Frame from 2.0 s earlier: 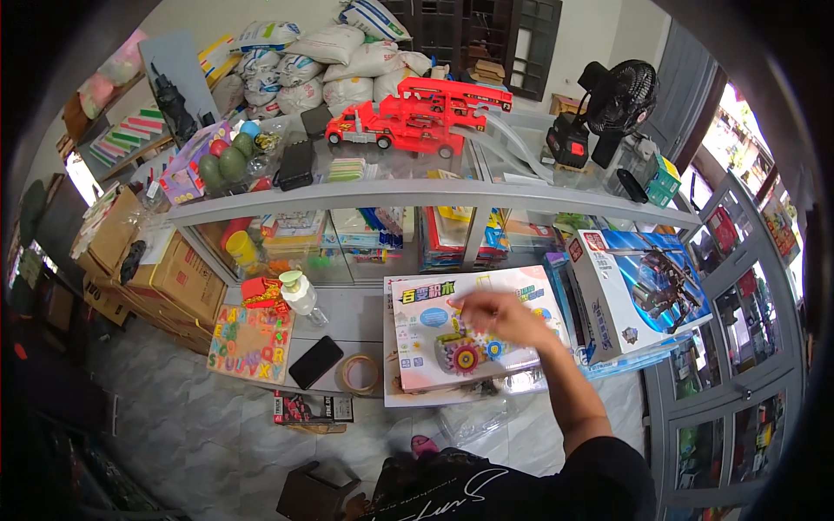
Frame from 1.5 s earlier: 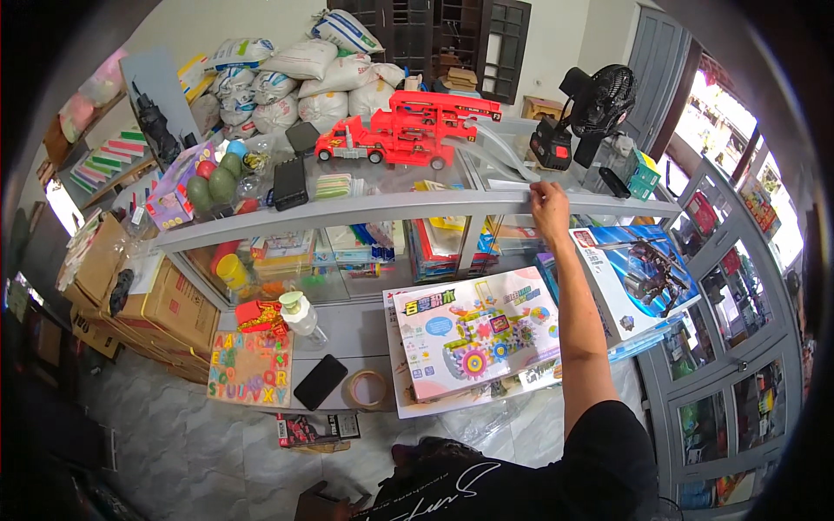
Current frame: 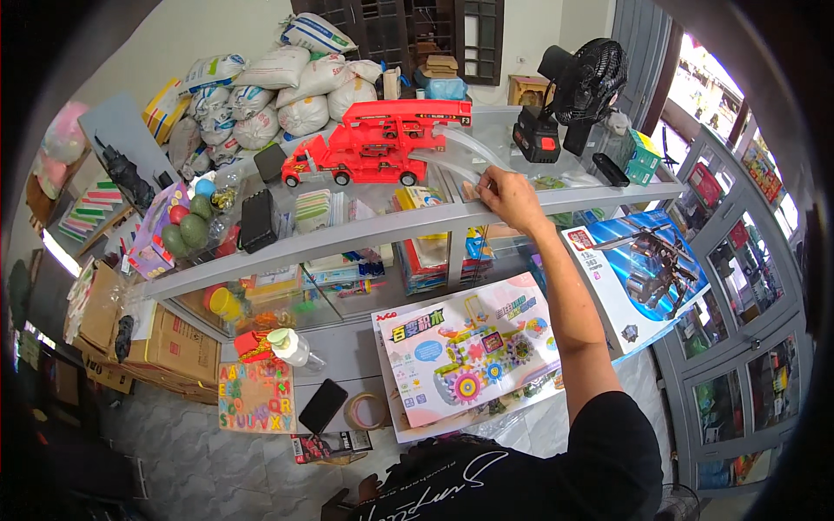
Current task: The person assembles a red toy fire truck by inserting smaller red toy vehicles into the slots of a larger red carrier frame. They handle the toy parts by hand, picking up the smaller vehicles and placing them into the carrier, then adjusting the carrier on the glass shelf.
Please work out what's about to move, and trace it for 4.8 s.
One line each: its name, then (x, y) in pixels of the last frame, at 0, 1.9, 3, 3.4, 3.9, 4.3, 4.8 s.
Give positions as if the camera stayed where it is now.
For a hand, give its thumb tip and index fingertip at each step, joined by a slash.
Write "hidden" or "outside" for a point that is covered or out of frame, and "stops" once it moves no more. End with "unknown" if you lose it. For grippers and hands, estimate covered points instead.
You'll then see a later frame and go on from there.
curved gray toy ramp: (478, 147) (494, 137) (502, 142) stops
curved gray toy ramp: (452, 167) (480, 152) (480, 152) (480, 152) (480, 152) hidden hidden
left hand: (382, 484)/(373, 483) (384, 483)/(375, 483) (384, 482)/(378, 481) (384, 477)/(382, 478) (426, 495)/(426, 495) (437, 515)/(437, 514) outside
right hand: (482, 189)/(485, 187) (509, 161)/(513, 162) (515, 167)/(518, 166) (530, 158)/(530, 159) (437, 368)/(428, 359) (443, 485)/(436, 480) (494, 476)/(496, 469)

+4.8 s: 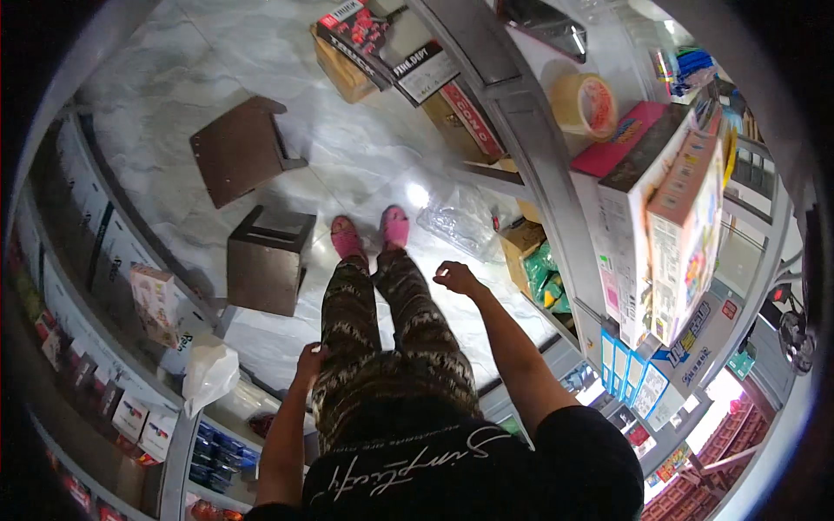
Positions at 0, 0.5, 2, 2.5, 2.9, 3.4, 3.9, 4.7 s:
small red toy fire truck: (495, 221) (495, 221) (223, 192) outside (756, 202) (743, 203) stops
clear plastic blister tray: (463, 221) (469, 222) (304, 221) (455, 174) (691, 257) (685, 258) (669, 278) (691, 256)
black smartphone with red edge: (543, 26) (543, 26) (543, 26) (543, 26) (543, 26) (545, 30) outside hidden
left hand: (326, 344)/(319, 341) (347, 351)/(322, 337) (205, 266)/(242, 241) (367, 120)/(356, 95) (509, 59)/outside (519, 60)/(544, 19) (580, 16)/outside unknown
right hand: (431, 279)/(437, 274) (433, 220)/(446, 229) (375, 328)/(369, 320) (561, 395)/(574, 395) (638, 377)/(648, 378) (630, 371)/(673, 355) (619, 377)/(661, 369) (627, 366)/(669, 358)

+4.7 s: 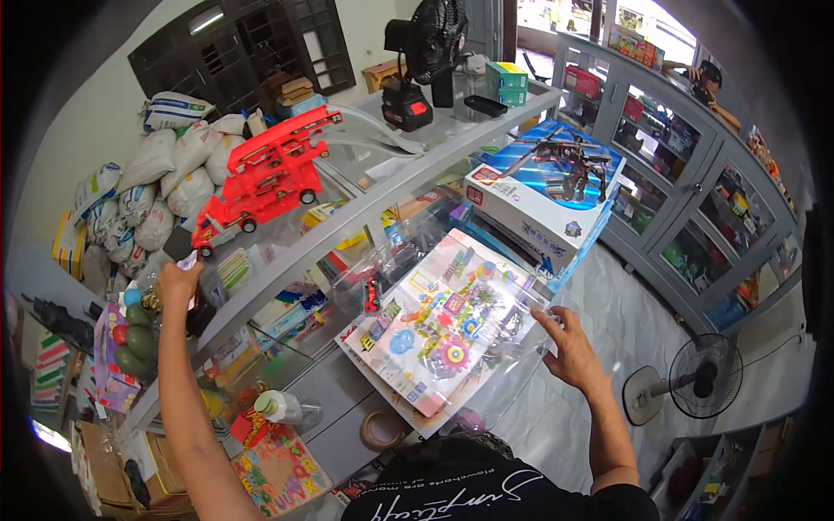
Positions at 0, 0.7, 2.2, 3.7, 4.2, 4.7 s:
small red toy fire truck: (371, 294) (371, 294) (396, 316) (397, 323) (401, 325) (397, 320)
clear plastic blister tray: (446, 313) (440, 333) (435, 314) (439, 319) (434, 314) (429, 317)
black smartphone with red edge: (186, 264) (180, 269) (177, 288) stops
left hand: (202, 266)/(171, 267) (197, 273)/(165, 254) (373, 322)/(352, 297) (369, 326)/(361, 318) (370, 323)/(365, 317) (365, 319)/(361, 312)
right hand: (550, 353)/(536, 312) (540, 375)/(522, 332) (417, 326)/(407, 302) (389, 327)/(387, 310) (386, 324)/(390, 304) (384, 316)/(382, 298)

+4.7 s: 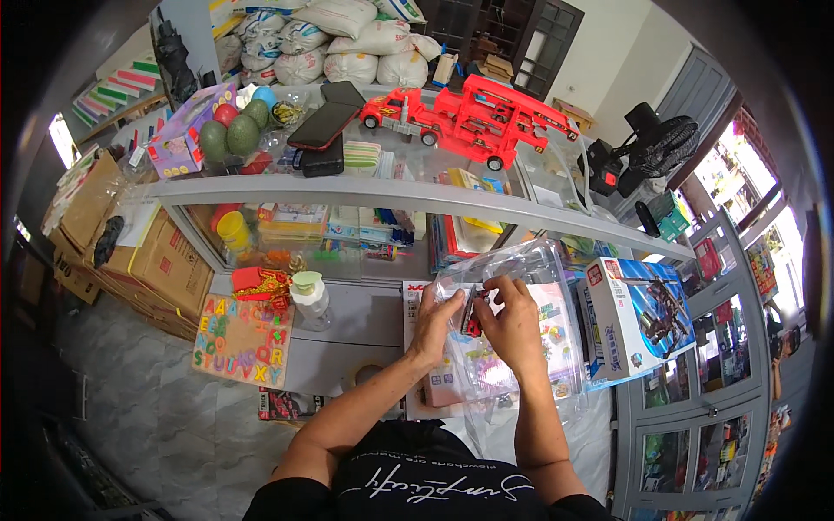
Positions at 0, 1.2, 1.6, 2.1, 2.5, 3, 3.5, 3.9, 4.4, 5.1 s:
small red toy fire truck: (476, 313) (487, 309) (466, 299) hidden hidden hidden (454, 304) (469, 314) (483, 302) (589, 357)
clear plastic blister tray: (508, 332) (514, 342) (503, 342) (480, 355) (465, 354) (483, 344) (506, 333) (512, 334) (516, 341) (472, 347)
left hand: (459, 291)/(454, 282) (467, 289)/(452, 280) (446, 289)/(447, 284) (421, 293)/(434, 290) (401, 295)/(415, 288) (417, 295)/(422, 286) (443, 297)/(440, 292) (450, 297)/(445, 294) (453, 296)/(438, 292) (395, 272)/(386, 271)
right hand: (480, 302)/(491, 289) (482, 303)/(496, 292) (464, 305)/(479, 287) (444, 303)/(455, 284) (434, 303)/(438, 292) (446, 302)/(454, 282) (463, 309)/(481, 296) (475, 314)/(485, 300) (475, 305)/(488, 294) (601, 354)/(583, 323)

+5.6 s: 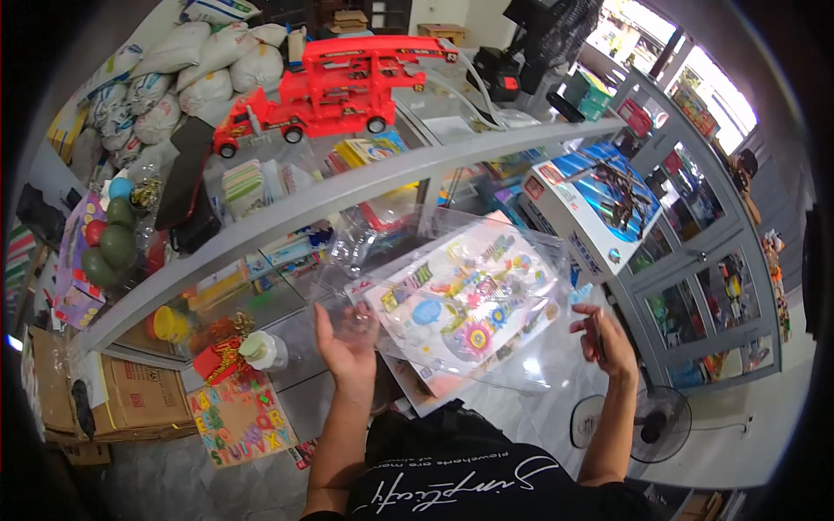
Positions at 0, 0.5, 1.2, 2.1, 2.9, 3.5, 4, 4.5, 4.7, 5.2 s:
large red toy carrier truck: (332, 94) (332, 94) (332, 94) (332, 94) (349, 82) (363, 80) (361, 82) (359, 83) (355, 84) (334, 94)
small red toy fire truck: (596, 339) hidden hidden (591, 229) (547, 142) (516, 95) hidden hidden hidden (461, 109)
clear plastic blister tray: (443, 297) (546, 250) (605, 190) stops
curved gray toy ramp: (482, 89) (482, 89) (482, 89) (482, 89) (466, 74) (470, 69) (476, 94) (482, 94) (482, 96) (506, 112)
curved gray toy ramp: (459, 99) (459, 99) (459, 99) (459, 99) (459, 99) (459, 99) (451, 95) (469, 86) (473, 102) (503, 119)
left hand: (316, 307)/(331, 305) (429, 318)/(429, 307) (598, 243)/(569, 217) (313, 147)/(285, 129) (315, 77)/(297, 60) (374, 53)/(377, 38) unknown
right hand: (601, 305)/(579, 306) (665, 240)/(639, 225) (672, 183)/(663, 181) (551, 226)/(557, 210) (479, 98)/(491, 77) (482, 100)/(487, 83) (481, 114)/(490, 93) (476, 121)/(483, 103) (469, 118)/(480, 98) (432, 111)/(442, 93)

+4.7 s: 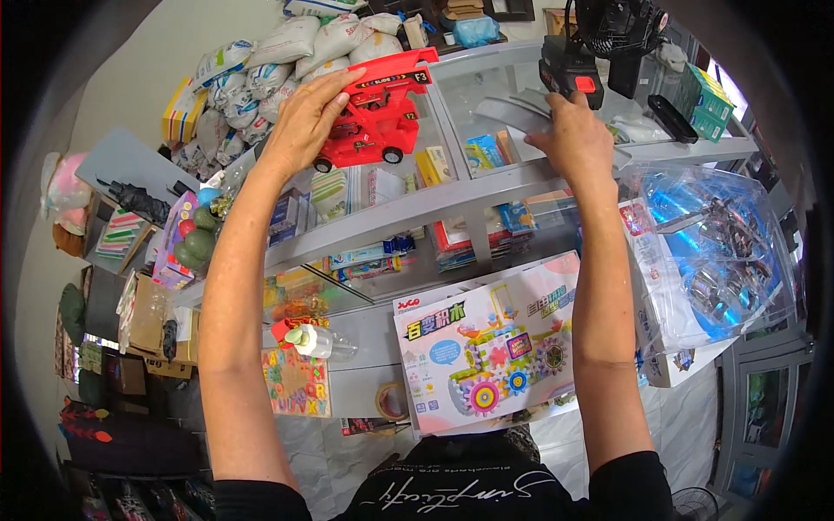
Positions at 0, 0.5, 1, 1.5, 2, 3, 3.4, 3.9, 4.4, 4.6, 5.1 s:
large red toy carrier truck: (365, 115) (354, 125) (358, 125) (346, 129) stops
small red toy fire truck: hidden (492, 132) (518, 131) (521, 136) (478, 125) (433, 137) (454, 134) (462, 132) (449, 135) (462, 130) (399, 182)
curved gray toy ramp: (547, 104) (582, 128) stops
curved gray toy ramp: (519, 117) (557, 142) (557, 142) (557, 142) (557, 142) (557, 142) (557, 142) (557, 142) (530, 113) (534, 105) (482, 121)
left hand: (346, 94)/(359, 70) (324, 115)/(337, 91) (321, 115)/(333, 94) (322, 119)/(317, 92) (346, 167)/(332, 141) (349, 173)/(330, 143) (348, 174)/(329, 144) (350, 173)/(331, 143) (421, 172)/(420, 145) (461, 145)/(454, 116) (398, 197)/(390, 172)
right hand: (533, 135)/(547, 107) (474, 130)/(485, 106) (505, 132)/(524, 110) (527, 117)/(527, 104) (472, 133)/(473, 96) (435, 146)/(440, 126) (461, 144)/(463, 125) (464, 139)/(470, 120) (534, 128)/(539, 119) (539, 119)/(546, 113) (491, 138)/(496, 126)

